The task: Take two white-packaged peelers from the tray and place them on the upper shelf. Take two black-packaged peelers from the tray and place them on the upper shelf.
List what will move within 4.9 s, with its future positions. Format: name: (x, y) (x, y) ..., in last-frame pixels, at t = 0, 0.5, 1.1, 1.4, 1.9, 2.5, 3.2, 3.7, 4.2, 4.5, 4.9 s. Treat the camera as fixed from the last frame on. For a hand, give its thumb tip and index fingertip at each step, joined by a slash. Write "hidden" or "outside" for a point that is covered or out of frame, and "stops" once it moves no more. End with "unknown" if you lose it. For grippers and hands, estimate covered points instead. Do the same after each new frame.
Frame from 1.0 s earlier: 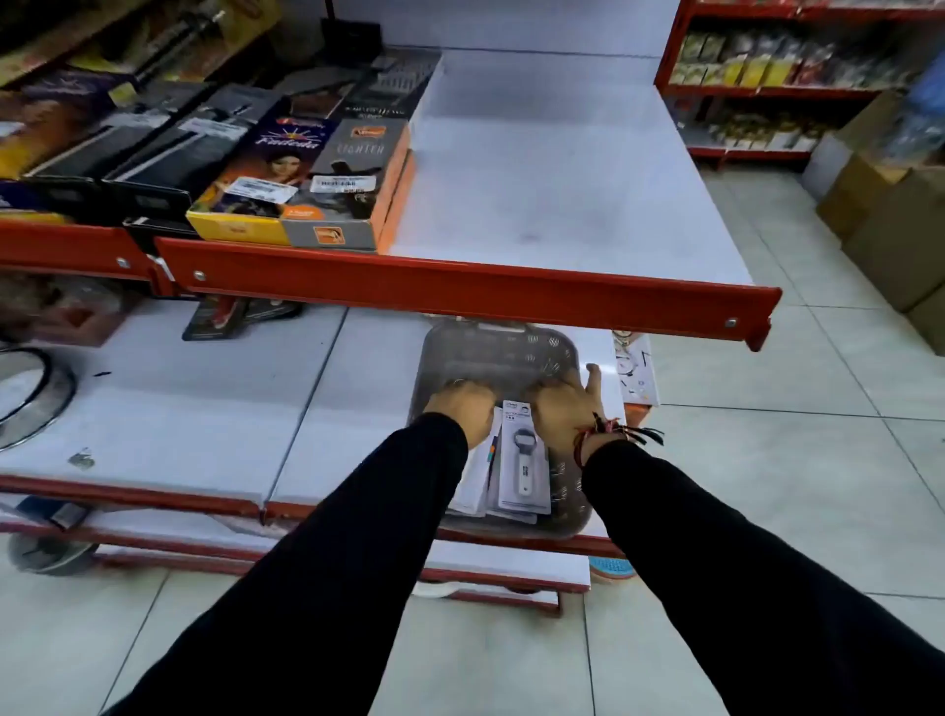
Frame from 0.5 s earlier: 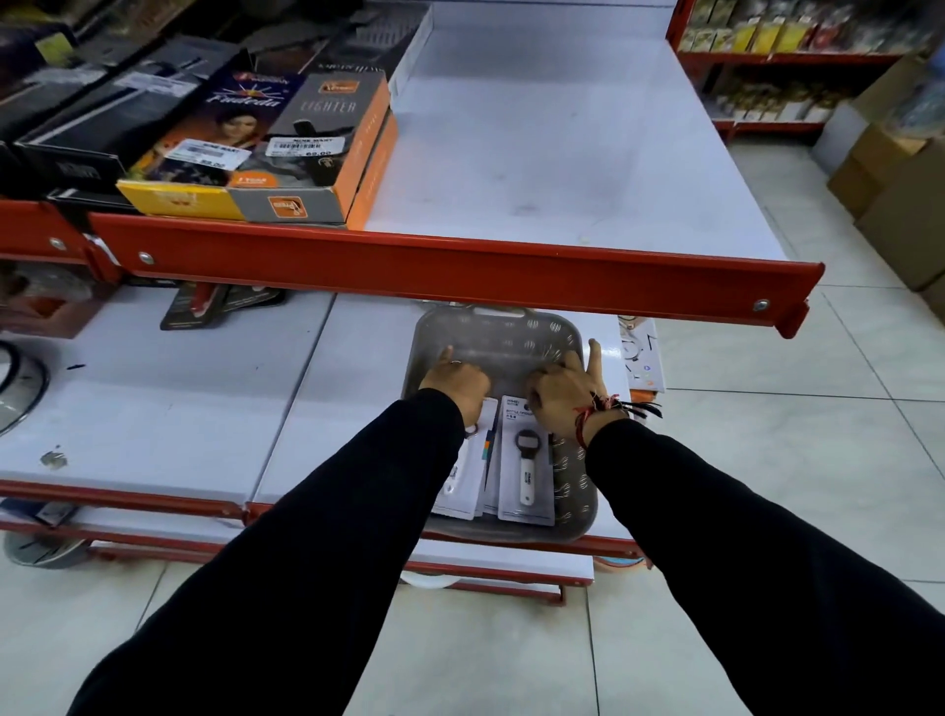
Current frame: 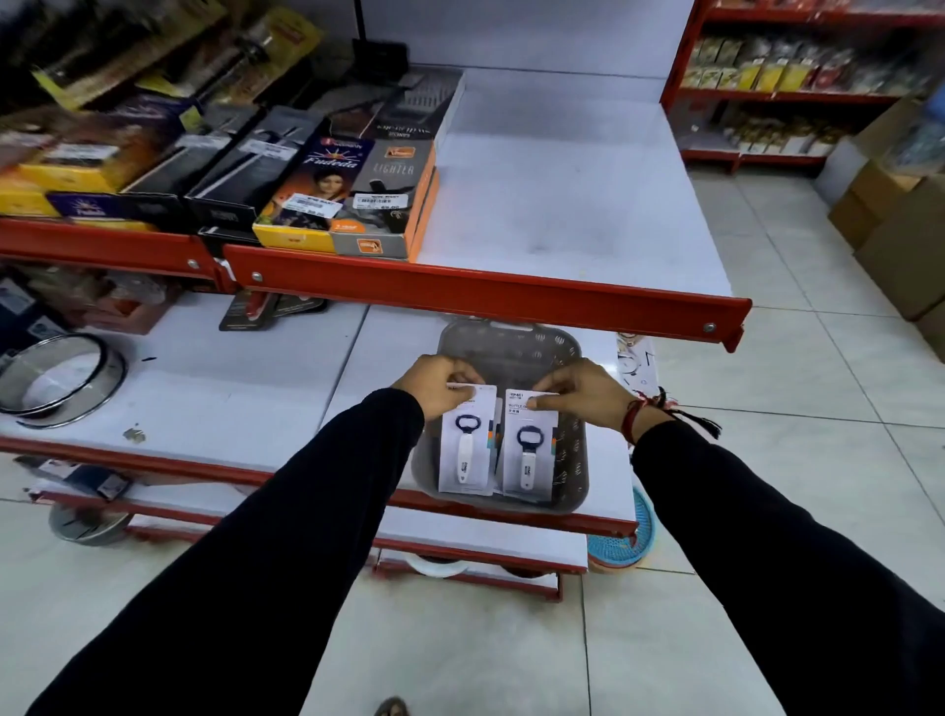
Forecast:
white-handled peeler on card: (467, 440) (462, 451) (519, 254) (484, 161) (472, 197) (469, 233) stops
white-handled round-head peeler on card: (529, 446) (544, 467) (665, 243) (635, 158) (560, 201) (541, 240) stops
left hand: (466, 393)/(475, 388) (463, 381)/(469, 371) (519, 103)/(523, 100) (503, 45)/(513, 48) (478, 133)/(486, 134) (487, 163)/(490, 159) (504, 270)/(483, 179) (487, 426)/(483, 378) (479, 411)/(484, 402) (475, 418)/(477, 392) (470, 380)/(477, 381)
right hand: (526, 405)/(528, 400) (544, 393)/(541, 392) (674, 96)/(655, 112) (638, 50)/(632, 68) (563, 140)/(560, 149) (541, 164)/(542, 159) (570, 246)/(585, 168) (543, 433)/(542, 398) (553, 416)/(540, 408) (535, 407)/(537, 395) (528, 385)/(530, 390)

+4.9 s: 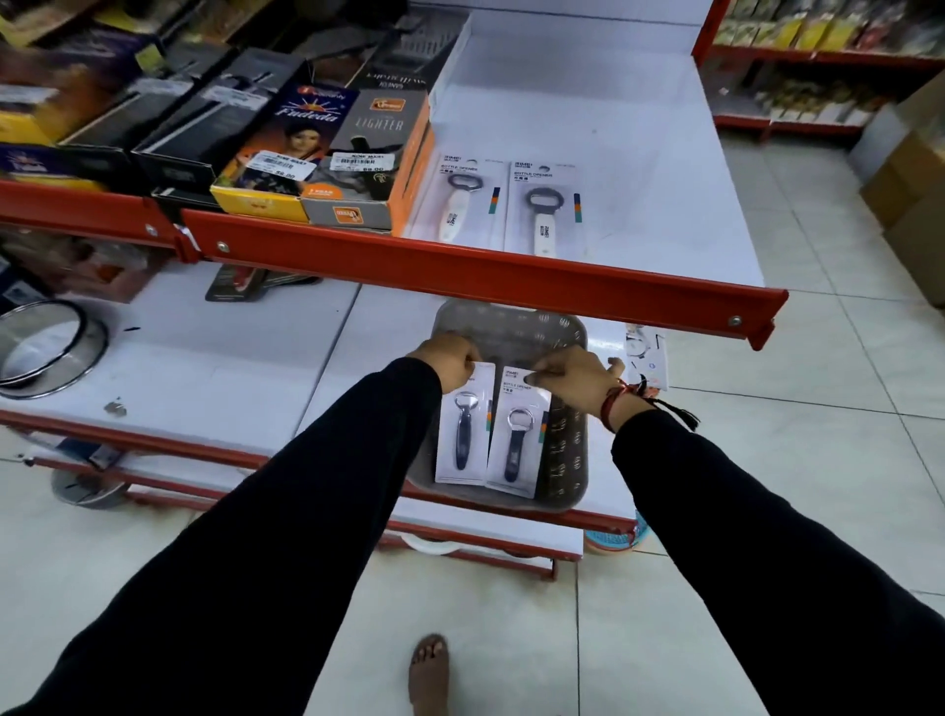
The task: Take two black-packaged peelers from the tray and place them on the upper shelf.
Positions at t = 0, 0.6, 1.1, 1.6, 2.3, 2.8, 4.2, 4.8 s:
black-handled peeler on card: (465, 424) (481, 450) (663, 203) (631, 173) (618, 224) stops
black-handled round-head peeler on card: (518, 433) (596, 499) outside (772, 163) (723, 222) stops
left hand: (465, 365)/(473, 365) (475, 366)/(484, 363) (667, 22)/(663, 36) (642, 77)/(641, 90) (646, 102)/(641, 78) (566, 195)/(549, 163) (547, 229)/(545, 187) (547, 228)/(548, 188)
right hand: (527, 373)/(530, 378) (606, 392)/(585, 383) (927, 33)/(865, 41) (755, 90)/(736, 106) (727, 115)/(714, 101) (645, 238)/(639, 177) (616, 266)/(618, 190) (616, 256)/(647, 217)

